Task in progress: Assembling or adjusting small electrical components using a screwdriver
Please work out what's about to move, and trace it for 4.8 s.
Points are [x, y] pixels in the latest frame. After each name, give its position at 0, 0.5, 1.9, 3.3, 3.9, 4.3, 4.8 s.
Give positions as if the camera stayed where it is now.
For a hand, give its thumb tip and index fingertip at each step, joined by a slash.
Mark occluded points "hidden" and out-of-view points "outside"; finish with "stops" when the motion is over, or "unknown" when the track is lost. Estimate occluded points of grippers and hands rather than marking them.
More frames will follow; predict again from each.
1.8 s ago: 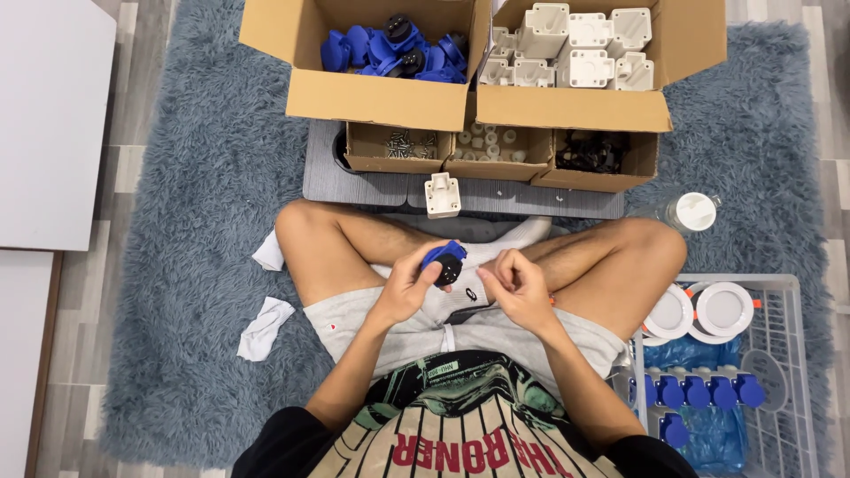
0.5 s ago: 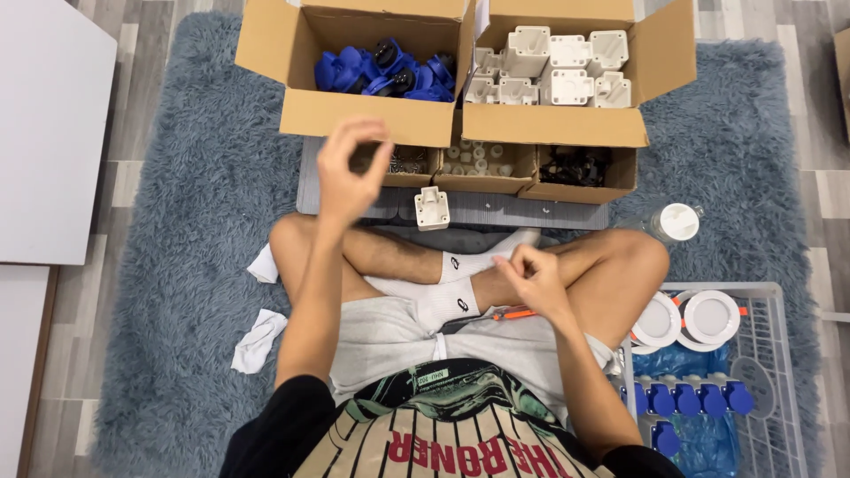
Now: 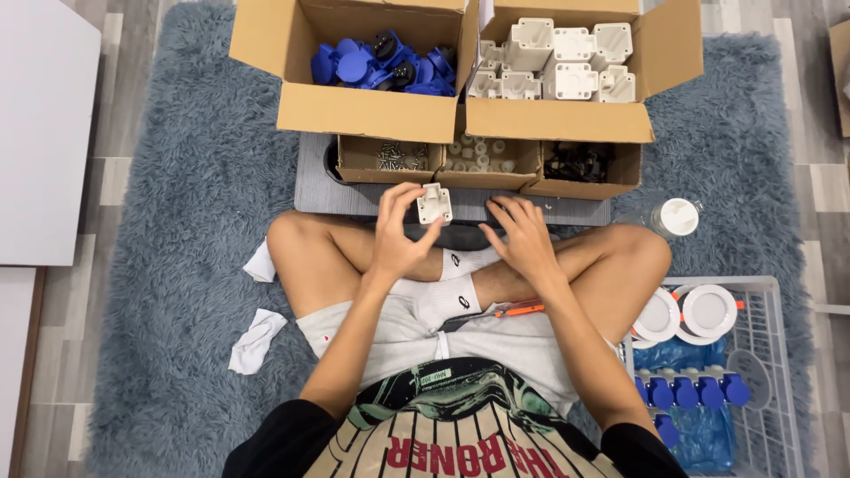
white plastic socket housing: [433, 204] [438, 204] [458, 215] [452, 220] stops
left hand: [442, 220]/[426, 191] [459, 224]/[431, 185] [469, 240]/[445, 195] [468, 232]/[454, 200] stops
right hand: [484, 222]/[486, 202] [494, 222]/[491, 222] [501, 213]/[497, 210] [459, 210]/[451, 206] [459, 213]/[452, 211] stops

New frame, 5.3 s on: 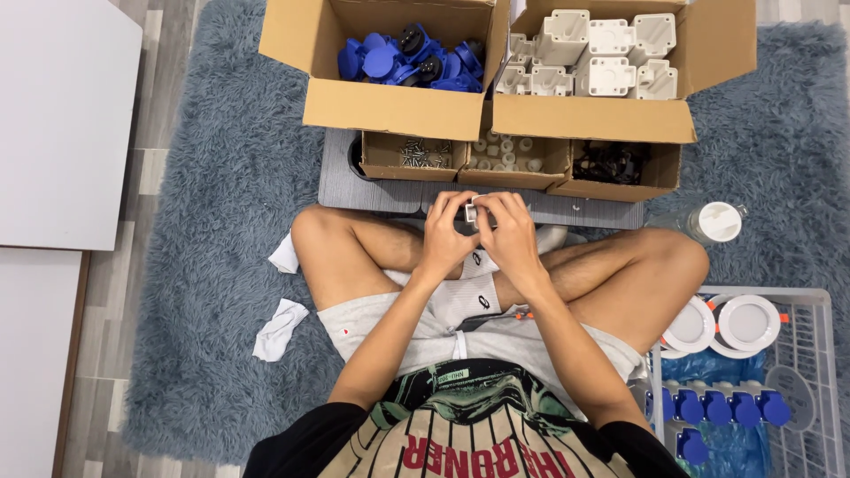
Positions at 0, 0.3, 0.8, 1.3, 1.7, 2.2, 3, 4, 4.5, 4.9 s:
white plastic socket housing: [474, 212] [474, 213] [474, 214] [475, 214] [474, 212] [481, 213] [480, 202] [485, 212] [465, 166] [471, 197]
left hand: [488, 226]/[477, 194] [490, 226]/[476, 194] [489, 227]/[475, 197] [488, 227]/[476, 196] [488, 225]/[475, 194] [491, 237]/[481, 191] [490, 230]/[481, 180] [493, 237]/[485, 194] [479, 194]/[459, 141] [483, 226]/[468, 177]
right hand: [481, 207]/[474, 203] [484, 204]/[477, 201] [482, 206]/[475, 204] [482, 206]/[475, 202] [483, 206]/[474, 203] [495, 205]/[491, 201] [486, 190]/[483, 187] [516, 205]/[516, 198] [484, 158]/[479, 153] [478, 185]/[472, 182]

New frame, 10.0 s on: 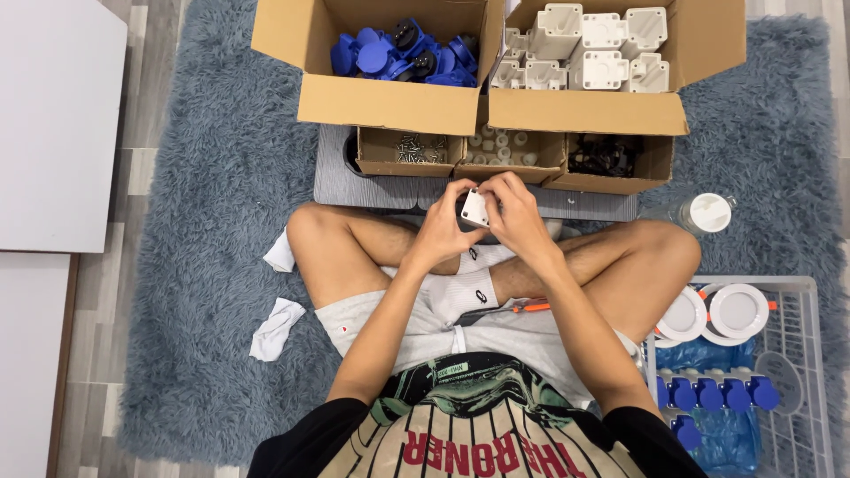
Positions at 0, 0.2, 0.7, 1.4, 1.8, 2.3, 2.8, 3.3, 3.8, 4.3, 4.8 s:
white plastic socket housing: [477, 207] [478, 206] [479, 208] [468, 227] [454, 241] [471, 245] stops
left hand: [486, 234]/[474, 186] [486, 234]/[473, 186] [485, 233]/[474, 187] [486, 242]/[477, 201] [448, 229]/[457, 216] [469, 262]/[466, 223] [462, 270]/[455, 220] [464, 273]/[460, 227] [460, 273]/[453, 220] stops
right hand: [488, 193]/[479, 194] [490, 196]/[482, 196] [497, 214]/[491, 217] [511, 205]/[503, 202] [504, 205]/[497, 201] [478, 251]/[475, 223] [478, 253]/[478, 218] [479, 253]/[474, 223] [478, 257]/[479, 217] [478, 260]/[475, 223] [475, 266]/[476, 222]

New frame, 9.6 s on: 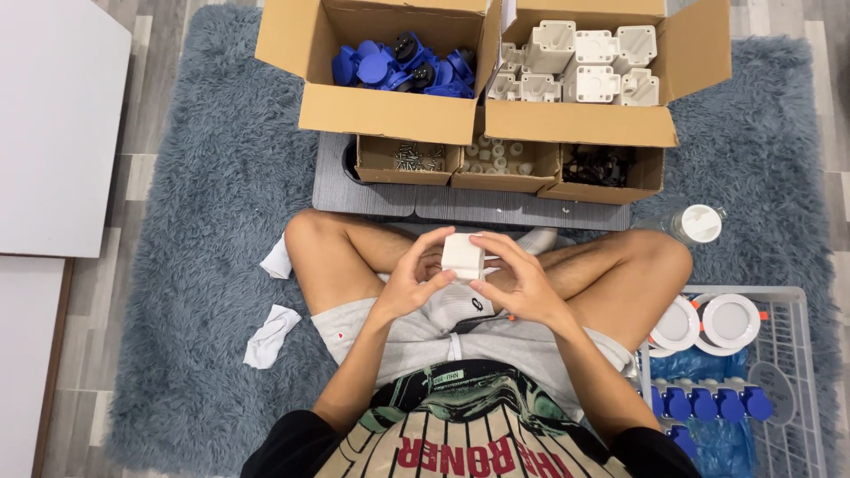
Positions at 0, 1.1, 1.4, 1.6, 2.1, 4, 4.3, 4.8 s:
white plastic socket housing: [462, 256] [569, 69] [587, 33] [576, 44] [557, 71] [556, 107] stops
assembled white socket with blue cap: [675, 445] [675, 445] [675, 445] [675, 445] [675, 445] [675, 445] [663, 465] [756, 370]
left hand: [455, 277]/[450, 232] [466, 288]/[468, 264] [464, 289]/[470, 265] [467, 288]/[471, 264] [471, 287]/[472, 265] [505, 367]/[504, 366] [484, 286]/[483, 285] [492, 281]/[492, 275]
right hand: [472, 283]/[471, 238] [571, 90]/[579, 39] [592, 56]/[597, 15] [595, 41]/[593, 21] [552, 85]/[545, 49] unknown

